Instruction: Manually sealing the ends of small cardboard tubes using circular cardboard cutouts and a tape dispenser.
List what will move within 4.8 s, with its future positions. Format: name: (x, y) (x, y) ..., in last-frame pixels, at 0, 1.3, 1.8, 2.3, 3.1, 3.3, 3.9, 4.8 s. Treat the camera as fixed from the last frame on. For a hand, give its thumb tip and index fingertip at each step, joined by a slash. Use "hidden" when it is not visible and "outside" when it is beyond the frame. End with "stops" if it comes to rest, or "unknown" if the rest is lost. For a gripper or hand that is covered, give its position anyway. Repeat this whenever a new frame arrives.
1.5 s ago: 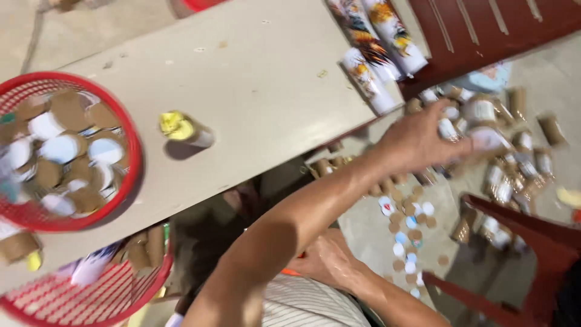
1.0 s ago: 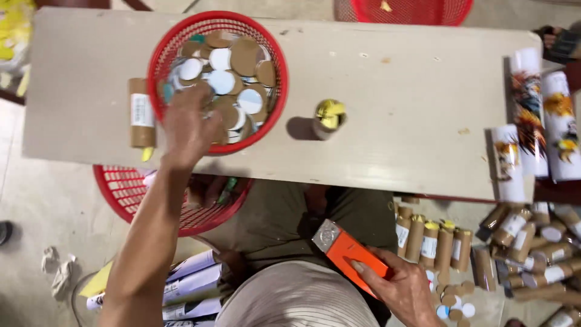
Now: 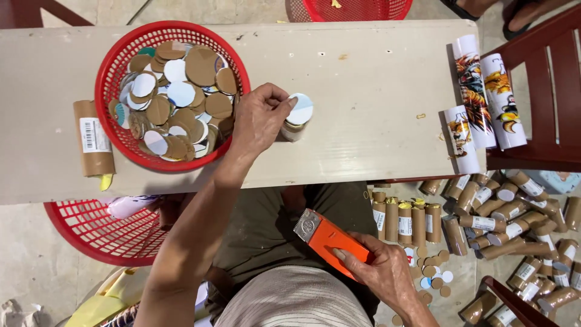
orange tape dispenser: (331, 242) (335, 234) (337, 234) (338, 230) stops
white and pale blue cardboard disc: (299, 108) (290, 111) (285, 124) (296, 141) (282, 111) (300, 115) (298, 117) (291, 116)
left hand: (295, 101)/(288, 103) (299, 114)/(293, 96) (298, 133)/(289, 103) (297, 149)/(296, 123) (299, 121)/(291, 85) (313, 123)/(306, 87) (312, 129)/(303, 99) (293, 181)/(304, 198)
right hand: (340, 254)/(349, 234) (347, 248)/(356, 230) (346, 247)/(356, 231) (347, 242)/(356, 228) (350, 243)/(359, 227) (350, 243)/(358, 226) (350, 241)/(358, 225) (351, 246)/(357, 218)

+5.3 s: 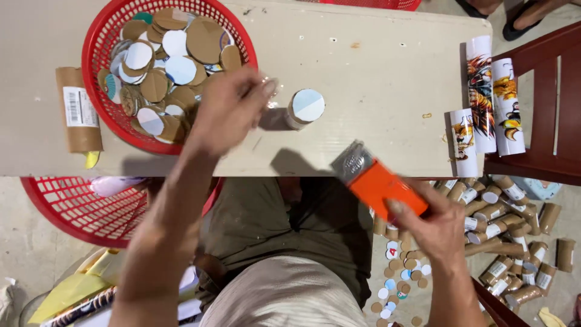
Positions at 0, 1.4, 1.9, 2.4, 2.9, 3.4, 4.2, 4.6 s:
orange tape dispenser: (378, 184) (347, 132) (376, 184) (392, 191) (367, 207) (392, 164) (348, 160) (356, 163)
short cardboard tube with yellow stuffing: (303, 111) (307, 113) (303, 144) (297, 137) (292, 137) (292, 137) (291, 145) (303, 142)
white and pale blue cardboard disc: (309, 104) (308, 104) (306, 141) (301, 133) (298, 133) (298, 133) (292, 141) (305, 140)
left hand: (278, 95)/(276, 99) (324, 113)/(303, 84) (303, 157)/(313, 119) (303, 168)/(306, 101) (296, 181)/(308, 193) (262, 110)/(262, 119) (318, 148)/(287, 106) (318, 137)/(310, 112)
right hand: (387, 204)/(395, 178) (349, 142)/(371, 141) (385, 189)/(399, 186) (408, 203)/(412, 190) (385, 220)/(382, 192) (403, 176)/(405, 158) (357, 165)/(361, 157) (357, 168)/(368, 158)

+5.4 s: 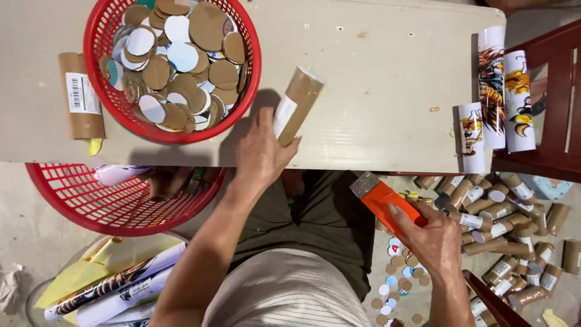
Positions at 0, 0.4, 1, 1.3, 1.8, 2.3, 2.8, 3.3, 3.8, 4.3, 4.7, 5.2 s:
orange tape dispenser: (387, 203) (380, 203) (361, 218) (361, 245) (360, 146) (313, 111) (298, 114) stops
short cardboard tube with yellow stuffing: (296, 105) (280, 133) (326, 132) (516, 211) hidden hidden hidden hidden hidden hidden hidden hidden
labelled cardboard tube with yellow stuffing: hidden hidden hidden hidden hidden hidden hidden hidden hidden hidden (415, 215) (263, 141)
long cardboard tube with yellow stuffing: hidden hidden hidden hidden hidden hidden hidden hidden hidden hidden (460, 230) (383, 111)
left hand: (298, 139)/(271, 116) (282, 145)/(275, 117) (338, 138)/(316, 109) (529, 230)/(512, 191) (431, 241)/(441, 201) (304, 218)/(298, 202) (291, 207)/(287, 194) (273, 206)/(266, 190) (276, 205)/(269, 190) (287, 206)/(281, 191) (384, 243)/(373, 185) (270, 164)/(246, 135)
right hand: (393, 209)/(409, 204) (386, 210)/(401, 204) (377, 225)/(385, 212) (367, 237)/(372, 220) (358, 176)/(379, 145) (341, 139)/(350, 110) (359, 210)/(380, 198) (322, 194)/(340, 178) (339, 208)/(360, 194) (362, 207)/(383, 203) (458, 232)/(454, 217) (371, 112)/(389, 100)

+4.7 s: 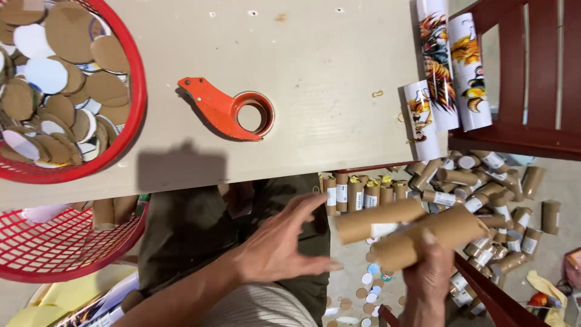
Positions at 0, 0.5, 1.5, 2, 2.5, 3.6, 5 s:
labelled cardboard tube with yellow stuffing: (379, 221) (180, 154) (155, 125) stops
long cardboard tube with yellow stuffing: (428, 237) (322, 107) (295, 73) stops
long cardboard tube with yellow stuffing: hidden hidden hidden hidden (380, 213) (242, 115) (174, 121)
left hand: (329, 269)/(322, 195) (202, 178)/(168, 146) (214, 232)/(195, 207) (248, 233)/(240, 218) (207, 213)/(185, 200) outside (111, 126)/(129, 114)
right hand: (427, 239)/(424, 219) (316, 107)/(339, 91) unknown

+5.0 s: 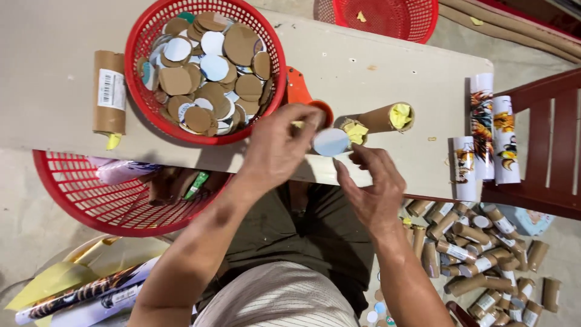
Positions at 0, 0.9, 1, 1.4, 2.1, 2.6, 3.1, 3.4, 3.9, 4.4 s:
orange tape dispenser: (303, 96) (303, 96) (303, 96) (303, 96) (303, 96) (303, 96) (303, 96) (303, 96) (336, 156) (337, 221)
labelled cardboard tube with yellow stuffing: (298, 127) (293, 134) (293, 138) (293, 153) (297, 145) stops
long cardboard tube with yellow stuffing: (350, 131) (350, 131) (350, 131) (350, 131) (350, 131) (368, 114) (352, 78) stops
white cardboard disc with pale blue stripe: (330, 142) (321, 165) (318, 166) (304, 152) (300, 140) stops
left hand: (322, 127)/(321, 123) (304, 144)/(292, 116) (302, 150)/(290, 122) (289, 171)/(294, 132) (297, 181)/(296, 120) (298, 182)/(280, 105) (281, 176)/(263, 130) (265, 149)/(268, 136) (281, 214)/(282, 218) (337, 255)/(347, 239)
right hand: (336, 162)/(351, 141) (313, 176)/(332, 160) (311, 179)/(330, 162) (301, 169)/(321, 139) (307, 173)/(334, 132) (357, 124)/(388, 95) (350, 86)/(402, 49) (322, 150)/(320, 120) (344, 193)/(350, 188) (340, 268)/(346, 246)

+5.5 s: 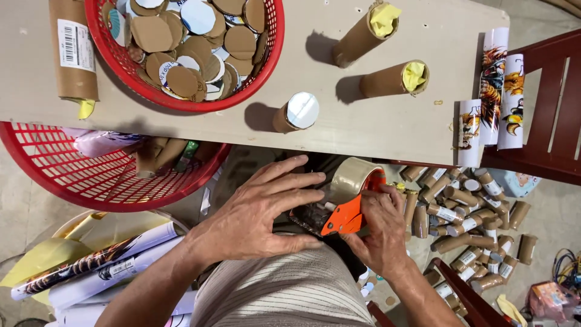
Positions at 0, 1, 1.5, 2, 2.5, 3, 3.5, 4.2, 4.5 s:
orange tape dispenser: (343, 205) (329, 200) (342, 214) (345, 205) (362, 182) (367, 166) (360, 162) (345, 141) (341, 145)
left hand: (314, 251)/(320, 198) (295, 175)/(303, 182) (307, 184)/(313, 197) (306, 167)/(319, 174) (282, 109)/(290, 114) (280, 68)/(274, 82) (271, 73)/(268, 85) (271, 123)/(256, 98) (316, 126)/(288, 99)
right hand: (333, 227)/(351, 202) (331, 220)/(351, 193) (346, 230)/(352, 216) (349, 219)/(352, 206) (369, 198)/(371, 193) (370, 174)/(371, 171) (361, 170)/(364, 174) (338, 152)/(366, 166) (328, 155)/(369, 167)

